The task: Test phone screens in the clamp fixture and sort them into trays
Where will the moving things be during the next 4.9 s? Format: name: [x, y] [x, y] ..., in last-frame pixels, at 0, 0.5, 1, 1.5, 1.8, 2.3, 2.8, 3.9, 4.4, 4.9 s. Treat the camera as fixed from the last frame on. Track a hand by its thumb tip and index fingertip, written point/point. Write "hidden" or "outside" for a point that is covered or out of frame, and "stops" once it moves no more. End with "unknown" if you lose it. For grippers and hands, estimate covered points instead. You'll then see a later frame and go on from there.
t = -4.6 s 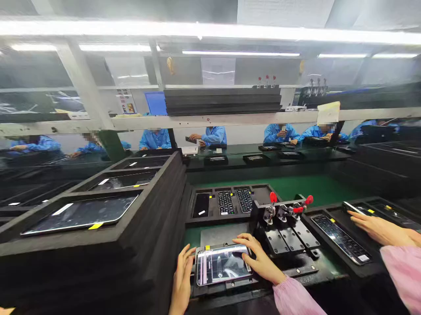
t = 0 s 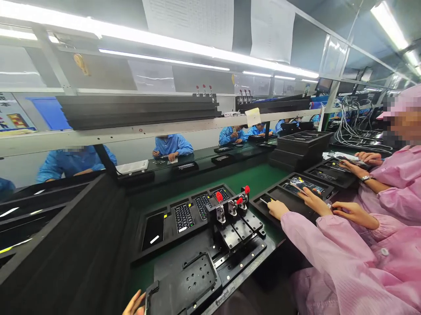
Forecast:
phone with loose screen film: [270, 204] [270, 205] [180, 292] [182, 293] [182, 292] [178, 294] [196, 280] [212, 266] stops
black sliding phone holder: [185, 287] [185, 287] [185, 287] [185, 287] [185, 287] [185, 287] [204, 287] [218, 275] stops
red toggle clamp lever: [219, 198] [219, 198] [219, 198] [219, 198] [219, 198] [219, 198] [219, 198] [224, 224] stops
right hand: [268, 197]/[269, 194] [278, 220]/[278, 207] [183, 308]/[176, 299] outside/[176, 308] outside/[173, 309] [194, 285]/[195, 257] [224, 236]/[218, 227] [220, 255]/[221, 228] unknown

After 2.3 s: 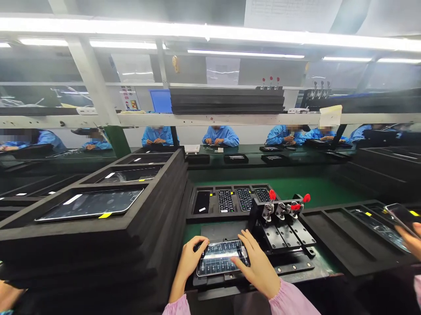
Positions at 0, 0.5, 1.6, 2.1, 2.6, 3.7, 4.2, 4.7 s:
phone with loose screen film: [222, 257] [238, 255] [251, 252] stops
black sliding phone holder: [224, 267] [239, 265] [252, 262] stops
red toggle clamp lever: [272, 195] [272, 195] [270, 221] stops
left hand: [208, 240]/[210, 243] [220, 242]/[223, 250] [233, 248]/[235, 231] [231, 263]/[237, 234] [232, 246]/[235, 231] [231, 241]/[234, 230] stops
right hand: [236, 258]/[239, 236] [277, 230]/[272, 220] [265, 246]/[271, 223] unknown

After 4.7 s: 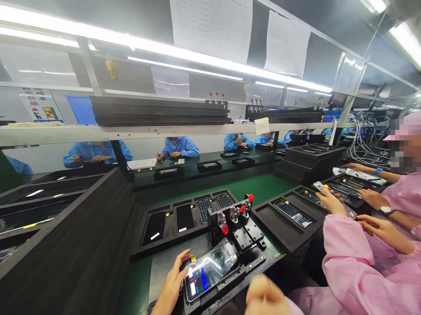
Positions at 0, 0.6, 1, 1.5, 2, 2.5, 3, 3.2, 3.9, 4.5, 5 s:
phone with loose screen film: [211, 270] [211, 268] [211, 269] [211, 268] [218, 265] [222, 264] stops
black sliding phone holder: [214, 279] [214, 278] [214, 279] [214, 278] [222, 274] [225, 273] stops
red toggle clamp lever: [225, 229] [225, 229] [225, 229] [226, 230] [223, 203] stops
red toggle clamp lever: [242, 209] [242, 209] [242, 209] [242, 209] [244, 206] [236, 223] stops
left hand: [186, 265]/[190, 251] [187, 266]/[190, 252] [189, 269]/[190, 253] outside/[185, 261] [203, 314]/[199, 257] [211, 309]/[206, 260] [212, 311]/[205, 255] stops
right hand: [277, 223]/[275, 231] [235, 219]/[240, 221] [232, 222]/[235, 225] [222, 228]/[229, 230] [238, 207]/[241, 201] [237, 249]/[236, 228] [237, 222]/[239, 229] [235, 226]/[239, 231] stops

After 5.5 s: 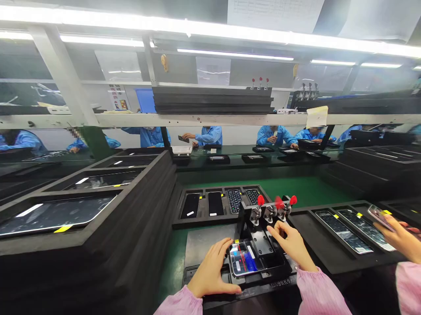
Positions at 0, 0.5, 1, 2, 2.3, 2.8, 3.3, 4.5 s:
phone with loose screen film: [253, 256] [266, 257] [269, 256] [267, 258] [267, 258] [267, 257] [267, 257] [199, 268]
black sliding phone holder: [257, 266] [270, 266] [271, 266] [269, 268] [270, 268] [270, 267] [269, 266] [201, 279]
red toggle clamp lever: [293, 200] [293, 199] [286, 220] [286, 222] [286, 222] [286, 222] [286, 221] [297, 207]
left hand: [239, 296]/[233, 241] [253, 293]/[246, 239] [257, 290]/[250, 245] [257, 289]/[248, 238] [258, 290]/[248, 238] unknown
right hand: [269, 229]/[279, 237] [290, 200]/[288, 196] [292, 231]/[287, 221] [281, 221]/[283, 230] [282, 221]/[282, 229] [281, 221]/[281, 229] [281, 221]/[281, 229] [216, 280]/[216, 251]

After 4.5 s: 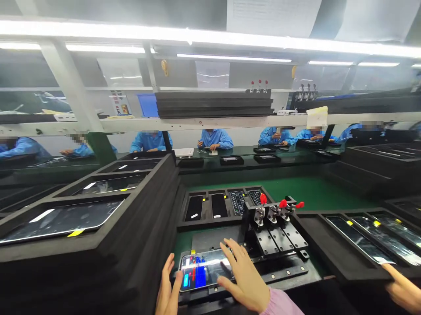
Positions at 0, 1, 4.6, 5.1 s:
phone with loose screen film: [206, 270] [207, 271] [193, 204] [193, 204]
phone with yellow tab: [359, 239] [359, 239] [209, 200] [205, 183]
right hand: [223, 281]/[221, 252] [232, 261]/[221, 238] [208, 184]/[213, 182] [198, 183]/[208, 158]

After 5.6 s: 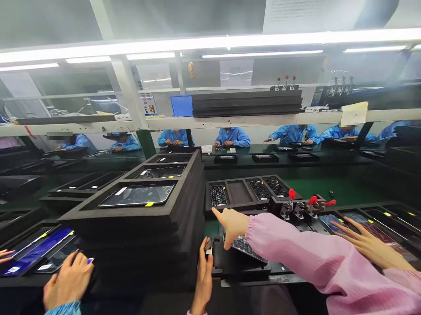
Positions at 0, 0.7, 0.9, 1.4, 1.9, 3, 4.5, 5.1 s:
phone with yellow tab: [234, 202] [232, 253] [231, 254] [234, 253] [244, 250] [260, 241] [255, 241] [255, 240]
left hand: [208, 253]/[206, 239] [201, 251]/[194, 237] [205, 252]/[200, 238] [208, 243]/[209, 233] [231, 230]/[233, 237] [249, 231]/[249, 229] [246, 247]/[242, 233] [251, 259]/[235, 225]

